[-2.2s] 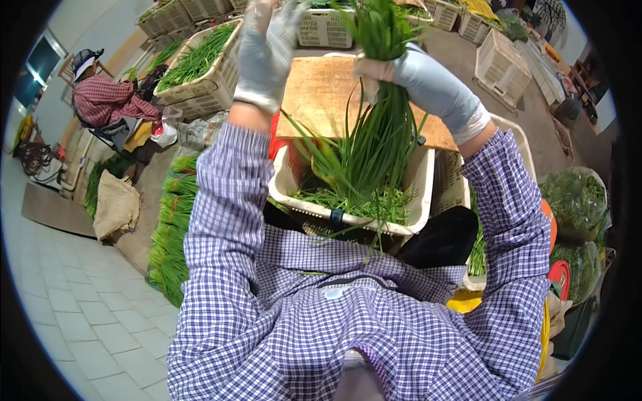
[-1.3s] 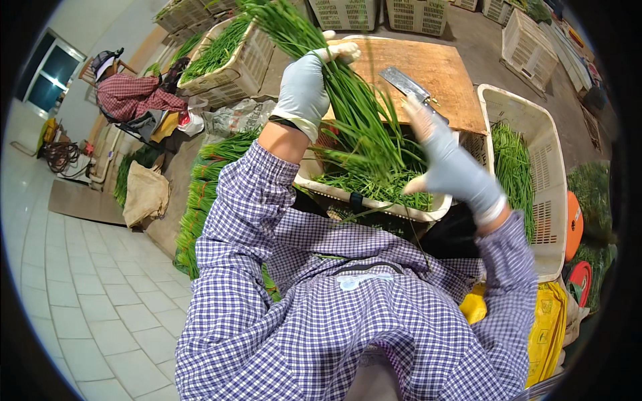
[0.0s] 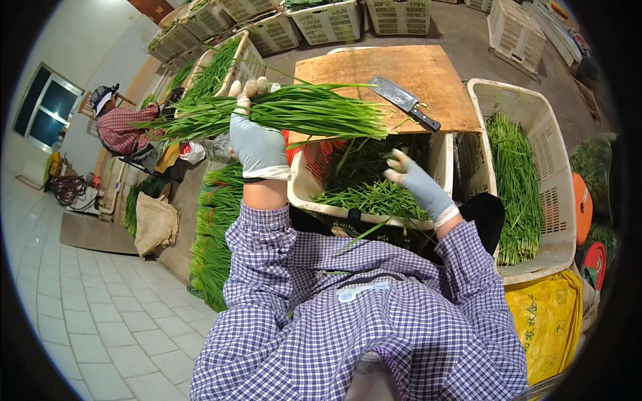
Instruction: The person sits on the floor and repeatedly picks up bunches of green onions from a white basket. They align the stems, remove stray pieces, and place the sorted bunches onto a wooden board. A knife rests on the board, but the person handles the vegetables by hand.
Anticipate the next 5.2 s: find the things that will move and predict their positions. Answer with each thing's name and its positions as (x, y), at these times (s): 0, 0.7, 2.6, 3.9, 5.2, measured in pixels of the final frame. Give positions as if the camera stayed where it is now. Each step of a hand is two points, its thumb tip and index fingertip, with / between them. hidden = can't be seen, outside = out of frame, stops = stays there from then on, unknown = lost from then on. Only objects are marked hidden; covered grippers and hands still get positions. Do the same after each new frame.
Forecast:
bunch of green onions: (276, 110) (287, 116) (281, 136) (279, 137) (260, 124)
left hand: (241, 95)/(239, 83) (255, 99)/(262, 87) (239, 130)/(239, 122) (228, 111)/(224, 122) (198, 111)/(202, 122)
right hand: (388, 169)/(387, 154) (378, 129)/(388, 105) (360, 158)/(359, 156) (373, 154)/(368, 157) (358, 151)/(350, 155)

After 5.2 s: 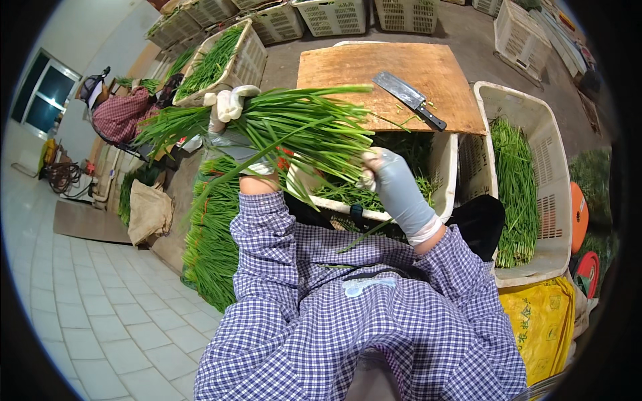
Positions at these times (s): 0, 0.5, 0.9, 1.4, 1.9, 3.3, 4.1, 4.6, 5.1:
bunch of green onions: (271, 122) (270, 121) (262, 116) (262, 114) (342, 99) (356, 97) stops
bunch of green onions: hidden hidden hidden hidden hidden (486, 181) (482, 169) (510, 180) (575, 101)
left hand: (208, 103)/(211, 115) (225, 106)/(223, 107) (236, 94)/(244, 85) (235, 91)/(241, 79) (333, 61)/(344, 49) (416, 252)/(428, 223) (433, 233)/(436, 208) (501, 178)/(503, 164) (471, 139)/(473, 150)
right hand: (366, 158)/(357, 161) (364, 165)/(357, 170) (330, 189)/(328, 184) (393, 129)/(395, 120) (382, 114)/(384, 94) (482, 166)/(505, 145) (483, 153)/(480, 143) (506, 167)/(510, 150) (563, 94)/(561, 77)

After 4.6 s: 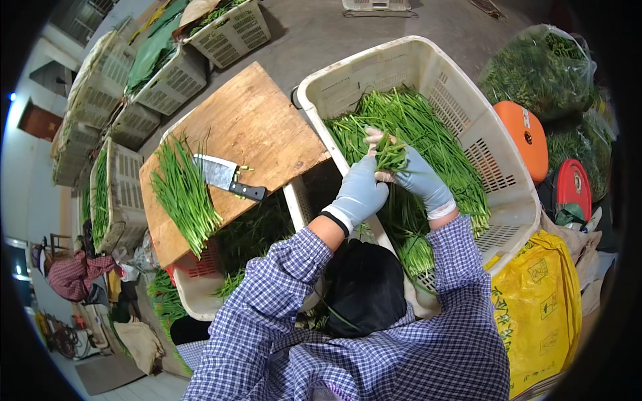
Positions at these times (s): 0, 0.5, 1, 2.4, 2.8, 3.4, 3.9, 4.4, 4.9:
bunch of green onions: (396, 175) (190, 160) (254, 230) (274, 237) (283, 237) (291, 247) (294, 229) (278, 246) (258, 258)
left hand: (381, 181)/(379, 156) (252, 229)/(284, 217) (220, 269)/(245, 252) (277, 278)/(292, 270) (271, 289)/(287, 275) (277, 287)/(291, 278) (293, 274)/(310, 269) (288, 275)/(303, 269) (263, 284)/(275, 275)
right hand: (375, 172)/(374, 142) (249, 90)/(221, 38) (263, 309)/(228, 286) (274, 276)/(269, 254) (309, 107)/(299, 101) (448, 172)/(453, 168) (328, 260)/(336, 242) (295, 274)/(294, 252) (266, 297)/(271, 285)

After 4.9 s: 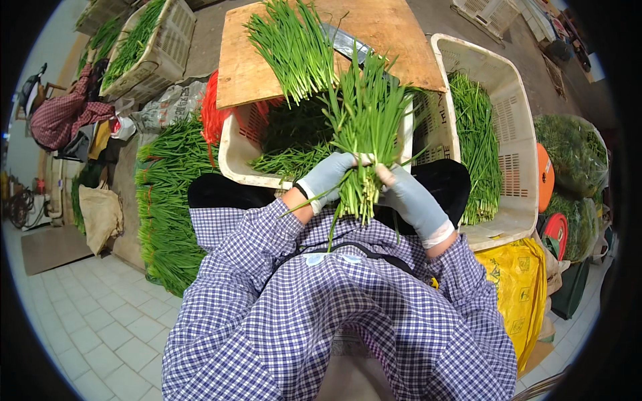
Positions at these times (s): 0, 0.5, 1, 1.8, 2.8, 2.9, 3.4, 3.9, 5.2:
bunch of green onions: (367, 130) (366, 78) (365, 82) (341, 102) (344, 111) (341, 112) (341, 113) (328, 110) (358, 135)
small bunch of green onions: hidden hidden hidden (386, 30) (391, 34) (391, 34) (389, 28) (377, 120) hidden
left hand: (366, 155)/(376, 152) (377, 106)/(382, 96) (376, 109)/(384, 106) (345, 130)/(357, 125) (346, 153)/(356, 143) (340, 153)/(350, 146) (335, 160)/(348, 150) (316, 152)/(331, 146) (310, 171)/(320, 150)
right hand: (381, 164)/(369, 160) (377, 111)/(372, 108) (393, 103)/(389, 104) (408, 72)/(420, 73) (365, 100)/(374, 102) (373, 100)/(381, 102) (405, 65)/(420, 58) (367, 159)/(371, 153) (343, 153)/(340, 144)

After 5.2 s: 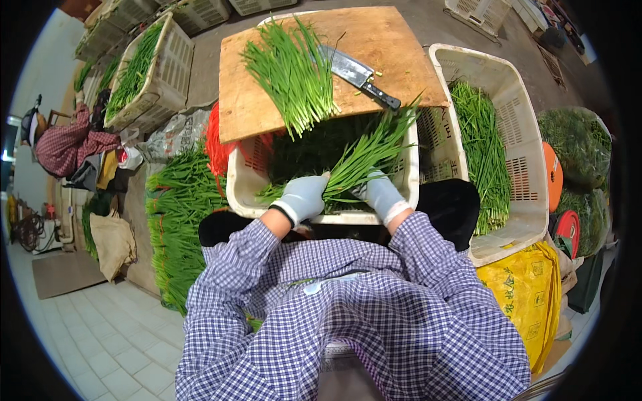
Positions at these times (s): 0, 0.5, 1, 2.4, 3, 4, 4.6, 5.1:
bunch of green onions: hidden hidden hidden (467, 179) (478, 179) (520, 171) (444, 124) (449, 133)
left hand: (318, 199)/(327, 177) (321, 167)/(308, 160) (322, 151)/(321, 144) (337, 191)/(337, 170) (400, 182)/(413, 166) (512, 185)/(516, 168) (407, 178)/(390, 152) (415, 169)/(419, 144)
right hand: (350, 178)/(347, 169) (372, 140)/(374, 138) (353, 150)/(354, 145) (464, 209)/(467, 217) (472, 205)/(474, 212) (532, 139)/(524, 144) (419, 99)/(430, 93) (454, 109)/(462, 96)

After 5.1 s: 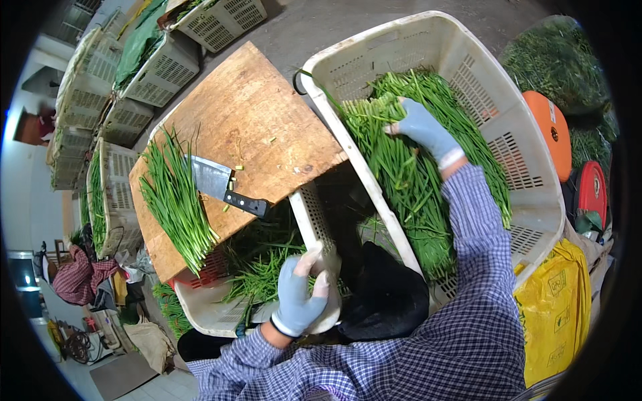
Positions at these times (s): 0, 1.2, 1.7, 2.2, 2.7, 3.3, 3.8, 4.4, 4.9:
bunch of green onions: (396, 155) (433, 172) (470, 148) (146, 89) (245, 224) (244, 237) (187, 55) (201, 72) (133, 200)
left hand: (327, 272)/(318, 243) (415, 145)/(409, 123) (410, 169)/(409, 161) (197, 264)/(283, 228) (238, 284)/(269, 270) (229, 328)/(247, 273) (187, 132)/(185, 87) (176, 102)/(189, 69) (112, 325)/(90, 244)
right hand: (382, 130)/(392, 99) (427, 146)/(428, 119) (499, 77)/(488, 50) (117, 345)/(80, 336) (291, 329)/(280, 301) (202, 271)/(198, 247) (145, 141)/(133, 92) (103, 121)/(109, 84) (46, 301)/(45, 275)

